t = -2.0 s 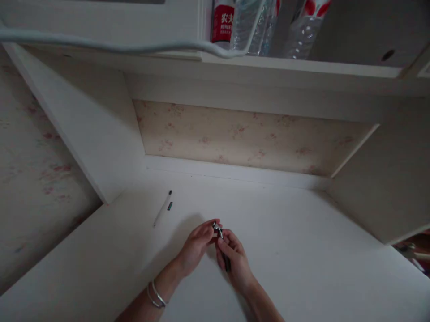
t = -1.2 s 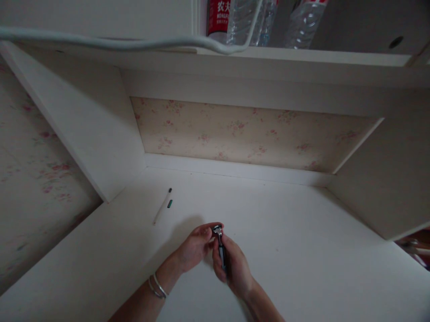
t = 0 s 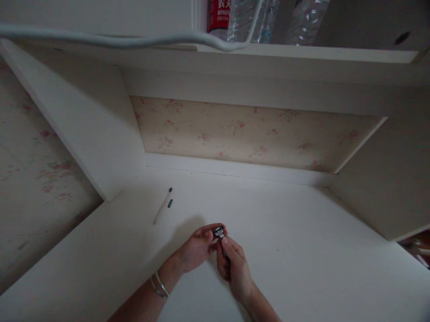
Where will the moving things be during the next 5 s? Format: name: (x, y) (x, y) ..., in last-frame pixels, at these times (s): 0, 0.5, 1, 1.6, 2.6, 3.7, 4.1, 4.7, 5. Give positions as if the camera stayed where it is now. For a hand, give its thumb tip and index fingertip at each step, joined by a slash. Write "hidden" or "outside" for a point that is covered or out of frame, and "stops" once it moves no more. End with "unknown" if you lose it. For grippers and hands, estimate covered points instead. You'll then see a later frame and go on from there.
black razor handle: (225, 254) (225, 257) (226, 259) (223, 255) (224, 255) (224, 257) (223, 256) (226, 262) (226, 265)
left hand: (213, 234)/(221, 226) (213, 237)/(221, 228) (216, 238)/(224, 230) (213, 232)/(222, 227) (213, 235)/(221, 227) (212, 238)/(220, 228) (212, 236)/(223, 231) (214, 241)/(225, 234) (214, 243)/(226, 236)
right hand: (224, 237)/(223, 255) (224, 238)/(219, 257) (224, 236)/(222, 257) (222, 236)/(217, 251) (223, 238)/(221, 256) (223, 238)/(222, 256) (222, 239)/(219, 257) (225, 238)/(221, 261) (224, 240)/(223, 264)

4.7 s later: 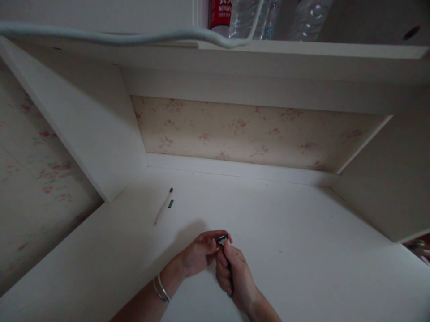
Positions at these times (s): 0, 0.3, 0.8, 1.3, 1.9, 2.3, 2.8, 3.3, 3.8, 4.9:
black razor handle: (228, 265) (231, 267) (231, 268) (232, 258) (233, 250) (234, 235) (225, 237) stops
green razor blade cartridge: (222, 238) (222, 239) (217, 231) (217, 226) (212, 218) (211, 218) (217, 227) (217, 228) (218, 230) hidden
left hand: (216, 243)/(228, 236) (216, 245)/(228, 238) (211, 234)/(221, 228) (213, 230)/(220, 223) (215, 224)/(213, 214) (216, 224)/(210, 214) (220, 234)/(215, 222) (219, 234)/(215, 222) (220, 236)/(216, 224) (215, 230)/(215, 230)
right hand: (228, 240)/(223, 263) (226, 242)/(225, 267) (227, 245)/(224, 268) (219, 250)/(220, 260) (227, 242)/(221, 241) (229, 232)/(230, 227) (227, 234)/(224, 230) (226, 232)/(222, 235) (224, 232)/(221, 240) unknown

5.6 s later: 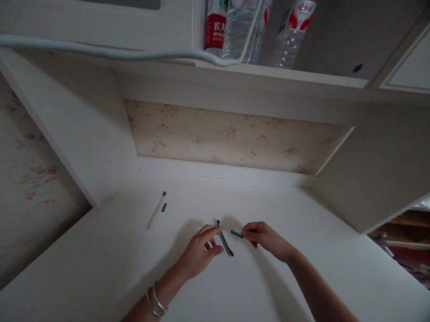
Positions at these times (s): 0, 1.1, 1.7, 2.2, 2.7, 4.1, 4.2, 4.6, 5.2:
green razor blade cartridge: (236, 233) (216, 232) (212, 227) (202, 224) (200, 222) (214, 234) stops
white toothbrush: (157, 209) (157, 209) (157, 209) (158, 206) hidden (233, 232) (233, 231) stops
left hand: (222, 247)/(225, 231) (212, 234)/(216, 232) (206, 230)/(210, 227) (196, 225)/(199, 222) (193, 226)/(196, 221) (209, 237)/(213, 234) (209, 237)/(213, 234) (211, 239)/(214, 235) (212, 242)/(214, 237)
right hand: (244, 234)/(244, 240) (228, 233)/(227, 238) (210, 229)/(208, 227) (165, 225)/(162, 217) unknown

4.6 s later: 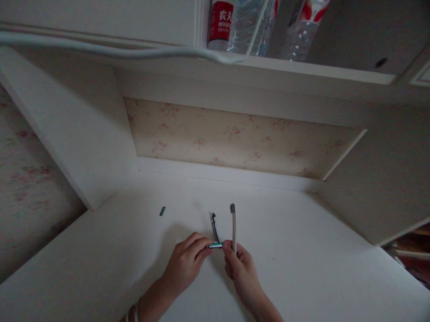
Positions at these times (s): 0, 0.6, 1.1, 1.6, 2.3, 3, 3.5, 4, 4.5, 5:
green razor blade cartridge: (215, 245) (216, 246) (214, 248) (205, 236) (197, 231) (202, 233) (199, 232) (210, 241) (216, 246) (219, 244)
white toothbrush: (234, 238) (235, 236) (231, 237) (231, 239) (216, 247) (217, 250) (221, 245) (234, 243) (233, 248) (237, 246)
left hand: (210, 249)/(214, 245) (211, 252)/(214, 246) (213, 252)/(216, 245) (205, 242)/(209, 235) (198, 234)/(201, 229) (197, 236)/(205, 230) (199, 236)/(202, 229) (211, 244)/(213, 239) (216, 250)/(219, 245) (212, 245)/(215, 248)
right hand: (225, 243)/(228, 256) (226, 242)/(228, 255) (224, 243)/(227, 256) (230, 243)/(218, 251) (216, 251)/(213, 263) (220, 254)/(214, 250) (224, 249)/(220, 250) (221, 247)/(219, 237) (221, 250)/(216, 245) (223, 248)/(219, 244)

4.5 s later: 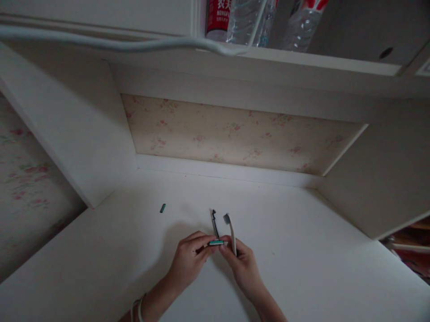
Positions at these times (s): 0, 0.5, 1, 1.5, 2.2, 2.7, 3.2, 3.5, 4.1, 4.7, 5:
green razor blade cartridge: (216, 242) (220, 240) (218, 241) (217, 243) (202, 223) stops
white toothbrush: (234, 244) (237, 242) (236, 242) (234, 243) (217, 243) (214, 243) (218, 240) (216, 241) (217, 242) (218, 240) (220, 238)
left hand: (217, 246)/(220, 241) (212, 241)/(215, 244) (210, 238)/(209, 251) (212, 241)/(208, 255) (196, 225)/(197, 235) stops
right hand: (221, 246)/(217, 241) (224, 243)/(220, 240) (223, 243)/(219, 241) (222, 244)/(218, 242) (217, 249)/(212, 257) (215, 249)/(211, 257) (217, 247)/(215, 258) (216, 247)/(214, 259) (217, 247)/(216, 260) (217, 246)/(214, 256) (218, 245)/(215, 257)

